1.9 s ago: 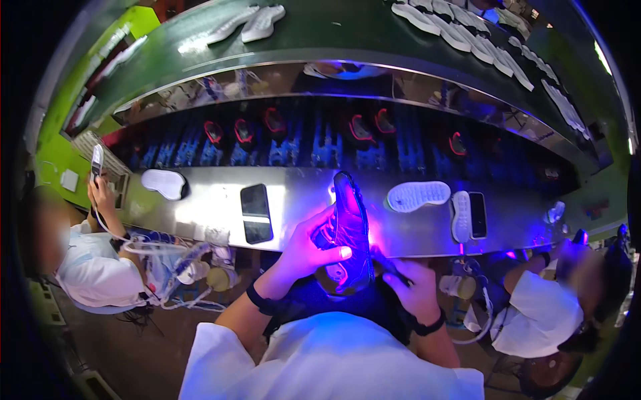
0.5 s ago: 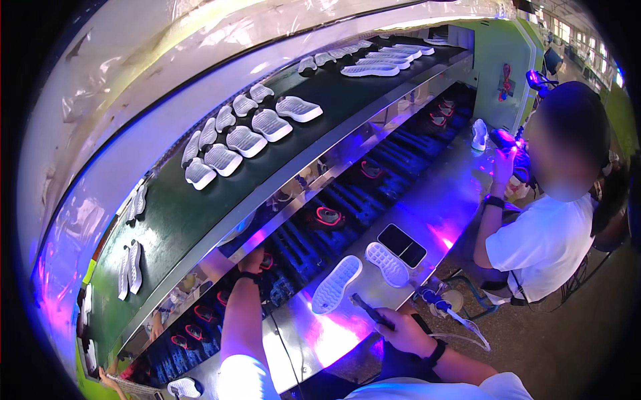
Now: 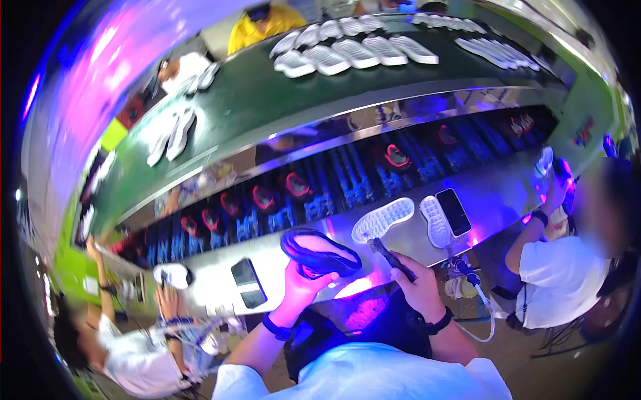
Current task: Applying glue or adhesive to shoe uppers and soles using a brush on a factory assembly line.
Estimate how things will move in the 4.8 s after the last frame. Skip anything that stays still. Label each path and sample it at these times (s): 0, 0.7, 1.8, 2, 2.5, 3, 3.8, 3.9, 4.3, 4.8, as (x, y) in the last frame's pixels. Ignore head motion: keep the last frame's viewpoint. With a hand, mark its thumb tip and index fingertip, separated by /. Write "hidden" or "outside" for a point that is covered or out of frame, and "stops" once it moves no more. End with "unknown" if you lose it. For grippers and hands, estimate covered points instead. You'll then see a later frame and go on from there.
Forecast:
dark-handled glue brush: (392, 259) (367, 297) (392, 305) (393, 313) (382, 309) (396, 296) (381, 298) (385, 311) (384, 307) (401, 305)
black shoe upper with red trim: (320, 254) (310, 324) (336, 298) (332, 300) (321, 309) (329, 302) (323, 311) (322, 311) (325, 303) (332, 288)
left hand: (334, 275)/(319, 251) (323, 328)/(324, 322) (335, 302)/(336, 284) (329, 304)/(331, 284) (320, 316)/(319, 293) (344, 327)/(339, 292) (339, 321)/(345, 303) (336, 319)/(342, 303) (335, 309)/(337, 297) (342, 293)/(334, 281)
right hand: (392, 273)/(392, 252) (370, 307)/(362, 286) (393, 317)/(387, 302) (393, 325)/(387, 310) (387, 319)/(382, 301) (389, 306)/(386, 290) (385, 313)/(378, 296) (386, 324)/(379, 307) (386, 318)/(379, 302) (407, 316)/(400, 302)

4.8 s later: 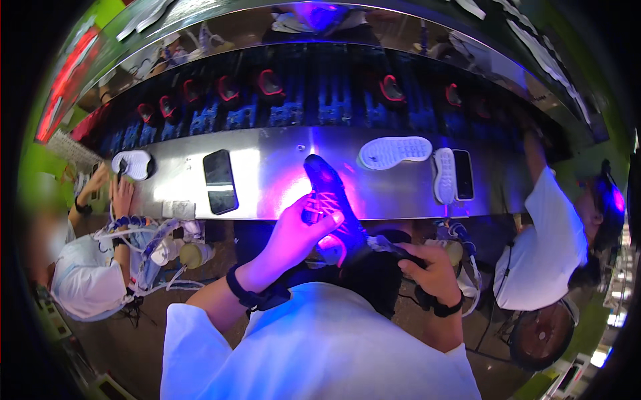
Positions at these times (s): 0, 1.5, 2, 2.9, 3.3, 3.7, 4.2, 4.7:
dark-handled glue brush: (397, 251) (390, 226) (386, 226) (387, 227) (413, 240) (409, 246) (423, 214) (414, 179)
black shoe upper with red trim: (333, 210) (332, 230) (331, 230) (305, 202) (345, 209) (355, 201) (303, 111) hidden
left hand: (341, 219)/(327, 200) (311, 210)/(334, 223) (318, 224)/(358, 260) (299, 220)/(297, 172) (330, 220)/(355, 219) (345, 219)/(373, 223) (315, 103)/(303, 91) (338, 71)/(336, 63)
right hand: (400, 265)/(396, 247) (402, 239)/(397, 214) (393, 239)/(389, 217) (384, 241)/(386, 216) (418, 258)/(421, 229) (415, 264)/(415, 239) (419, 232)/(422, 217) (407, 194)/(410, 183)

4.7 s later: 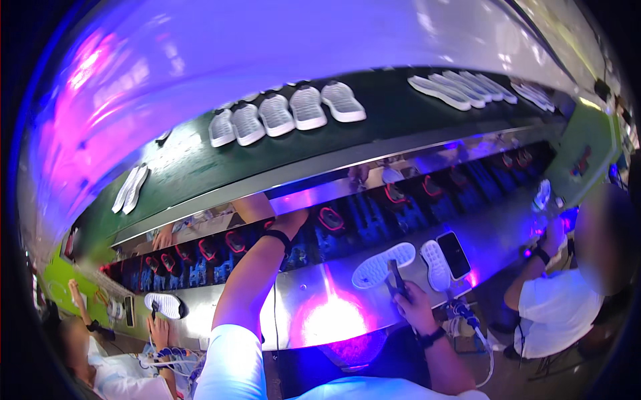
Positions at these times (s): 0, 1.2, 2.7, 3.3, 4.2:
dark-handled glue brush: (399, 281) (397, 282) (384, 326) (403, 353) (410, 345)
black shoe upper with red trim: (396, 195) (406, 199) (334, 373) (346, 359) (356, 347)
left hand: (304, 202)/(301, 194) (397, 194)/(384, 189) (344, 366)/(354, 363) (347, 358)/(358, 353) (351, 346)/(356, 328)
right hand: (396, 298)/(397, 286) (392, 298)/(399, 283) (390, 334)/(384, 317) (406, 363)/(398, 346) (411, 356)/(404, 342)

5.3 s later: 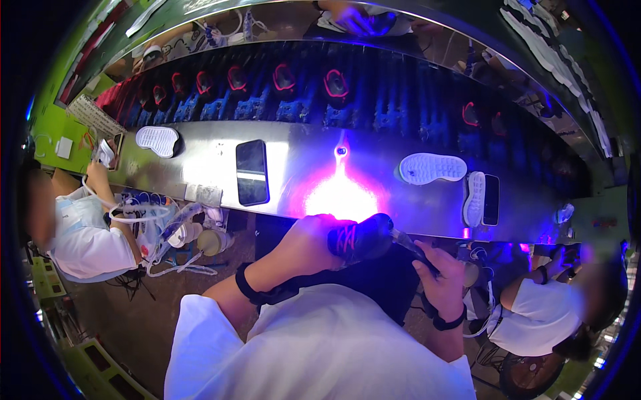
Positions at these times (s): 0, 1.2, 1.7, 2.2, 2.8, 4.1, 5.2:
dark-handled glue brush: (414, 250) (409, 245) (411, 273) (431, 275) (434, 258) (428, 237) (441, 250)
black shoe upper with red trim: (361, 239) (364, 248) (371, 240) (375, 227) (369, 219) (372, 236) (377, 215)
left hand: (342, 261)/(352, 228) (363, 266)/(371, 245) (370, 250)/(370, 236) (381, 236)/(369, 219) (379, 226)/(367, 206) (369, 227)/(401, 272) (358, 225)/(383, 221)
right hand: (413, 265)/(417, 243) (409, 261)/(407, 238) (412, 289)/(409, 269) (431, 287)/(432, 268) (434, 272)/(436, 251) (429, 248)/(433, 227) (443, 266)/(447, 237)

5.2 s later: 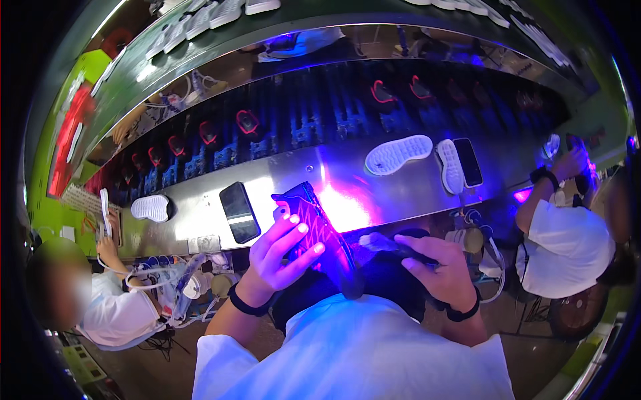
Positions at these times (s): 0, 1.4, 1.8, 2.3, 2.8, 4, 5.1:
dark-handled glue brush: (398, 249) (410, 238) (418, 228) (432, 217) (395, 273) (421, 218) (444, 197)
black shoe upper with red trim: (320, 236) (345, 211) (337, 203) (393, 208) (411, 210) (410, 211) hidden
left hand: (310, 249)/(322, 242) (328, 241)/(344, 241) (342, 235)/(327, 197) (342, 211)/(357, 201) (354, 212)/(367, 201) (358, 223)/(374, 204) (296, 101)/(287, 102)
right hand: (406, 263)/(399, 236) (413, 253)/(410, 231) (416, 245)/(416, 220) (441, 229)/(431, 206) (415, 280)/(405, 259) (434, 245)/(436, 218) (445, 211)/(447, 203)

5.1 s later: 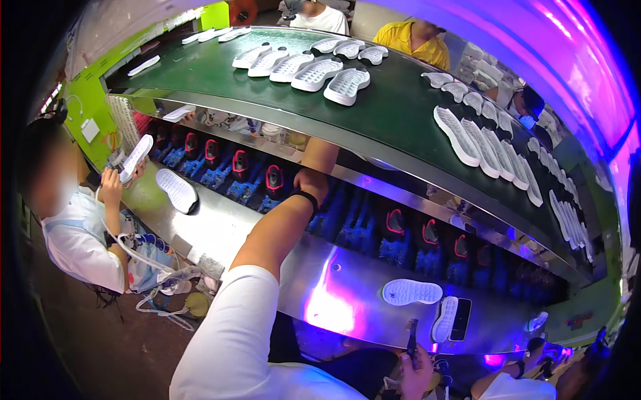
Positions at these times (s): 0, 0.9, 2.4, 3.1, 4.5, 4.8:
dark-handled glue brush: (412, 341) (406, 334) (413, 365) (400, 349) (391, 365) (393, 367)
black shoe upper with red trim: (396, 222) (396, 222) (345, 309) (364, 376) (377, 357) (384, 352)
left hand: (335, 181)/(327, 177) (362, 228)/(372, 197) (341, 301)/(343, 291) (340, 364)/(354, 367) (349, 352)/(365, 347) (352, 347)/(372, 340)
right hand: (405, 354)/(412, 346) (398, 346)/(407, 335) (405, 375)/(413, 363) (397, 362)/(405, 348) (391, 376)/(392, 363) (391, 378)/(392, 367)

